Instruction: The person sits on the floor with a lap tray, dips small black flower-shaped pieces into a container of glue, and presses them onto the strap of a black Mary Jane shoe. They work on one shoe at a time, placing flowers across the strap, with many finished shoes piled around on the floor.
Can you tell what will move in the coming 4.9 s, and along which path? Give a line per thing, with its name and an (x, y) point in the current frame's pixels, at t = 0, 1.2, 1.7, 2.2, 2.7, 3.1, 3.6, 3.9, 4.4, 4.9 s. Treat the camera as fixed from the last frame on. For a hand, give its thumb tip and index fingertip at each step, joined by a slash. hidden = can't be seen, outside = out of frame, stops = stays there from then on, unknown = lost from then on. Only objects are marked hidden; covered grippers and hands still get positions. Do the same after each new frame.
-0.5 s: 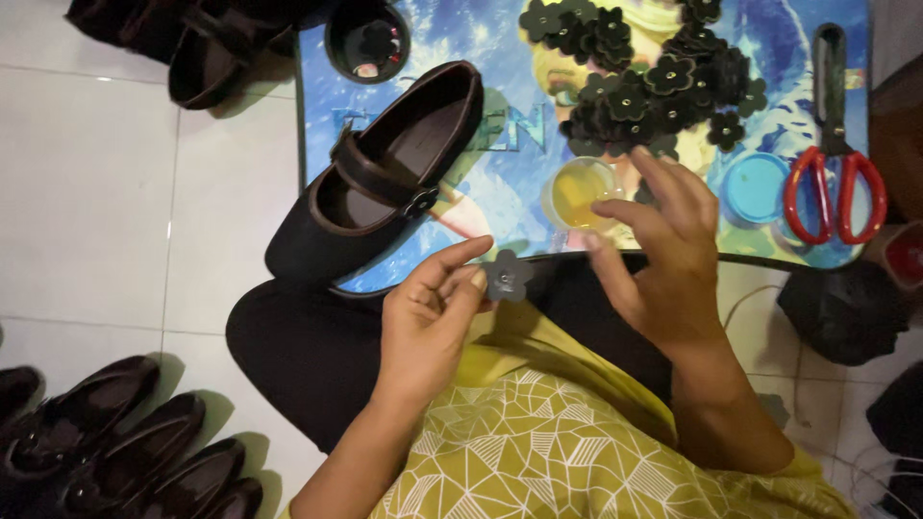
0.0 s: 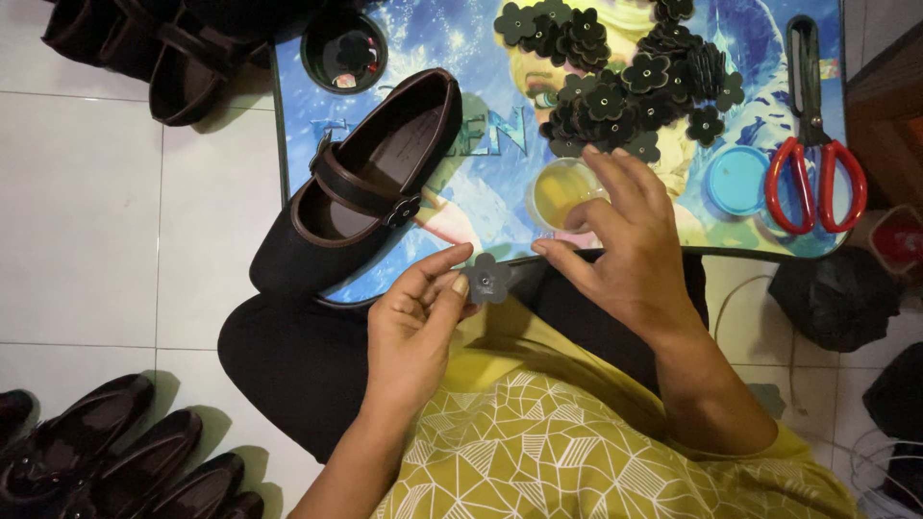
black Mary Jane shoe: (356, 186) (356, 186) (356, 186) (356, 186) (339, 177) (339, 261) stops
black flower piece with metal stud: (487, 280) (499, 277) (487, 280) (465, 295) (373, 183) (365, 227) (351, 217) (354, 220) (351, 223) (351, 228)
left hand: (461, 283)/(467, 251) (474, 283)/(478, 245) (459, 283)/(465, 245) (430, 299)/(448, 257) (337, 196)/(314, 180) (241, 210)/(281, 170) (282, 181)/(282, 127) (290, 189)/(275, 130) (307, 196)/(280, 123) (327, 216)/(275, 125)
right hand: (542, 246)/(576, 225) (536, 306)/(500, 285) (543, 279)/(510, 269) (482, 284)/(470, 232) (397, 169)/(359, 80) (389, 205)/(332, 116) (368, 197)/(321, 128) (370, 202)/(325, 137) (367, 206)/(319, 137) (366, 210)/(317, 140)

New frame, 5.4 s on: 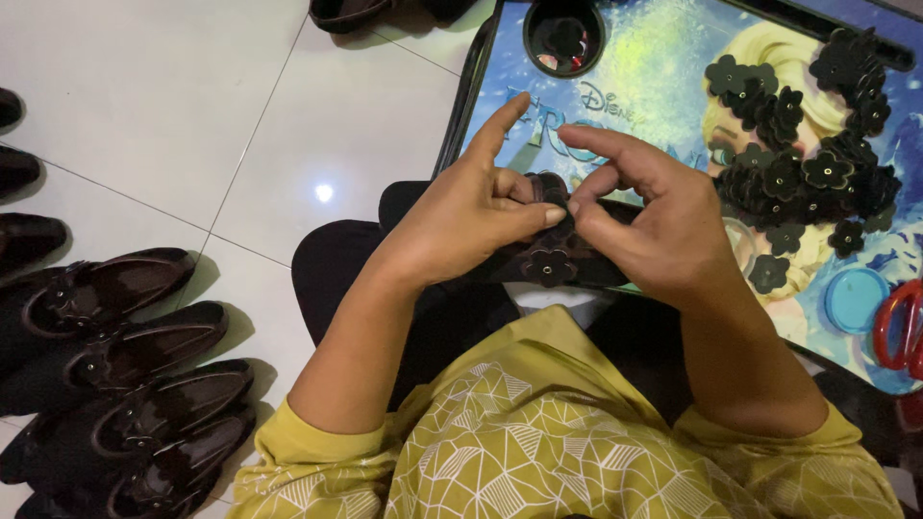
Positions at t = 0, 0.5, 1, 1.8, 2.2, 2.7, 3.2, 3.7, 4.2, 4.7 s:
black Mary Jane shoe: (515, 248) (527, 249) (535, 266) (539, 189) (547, 184) (547, 195) stops
black flower piece with metal stud: (554, 226) (548, 249) (539, 308) (528, 203) (527, 200) (550, 209) stops
black flower piece with metal stud: hidden hidden hidden hidden hidden (687, 305) (617, 299) (621, 299) (638, 296) (647, 300)
left hand: (555, 219)/(524, 96) (544, 249)/(516, 120) (539, 303)/(512, 171) (548, 216)/(506, 102) (553, 212)/(504, 116) (661, 308)/(677, 297) (617, 297)/(624, 283) (619, 291)/(626, 271) (628, 293)/(636, 266) (633, 300)/(642, 260)
right hand: (580, 211)/(570, 133) (593, 237)/(598, 150) (609, 291)/(631, 223) (857, 142)/outside (797, 121)/(896, 29) (703, 324)/(747, 314) (674, 300)/(720, 268) (692, 317)/(739, 292) (691, 332)/(740, 309) (728, 379)/(737, 353)

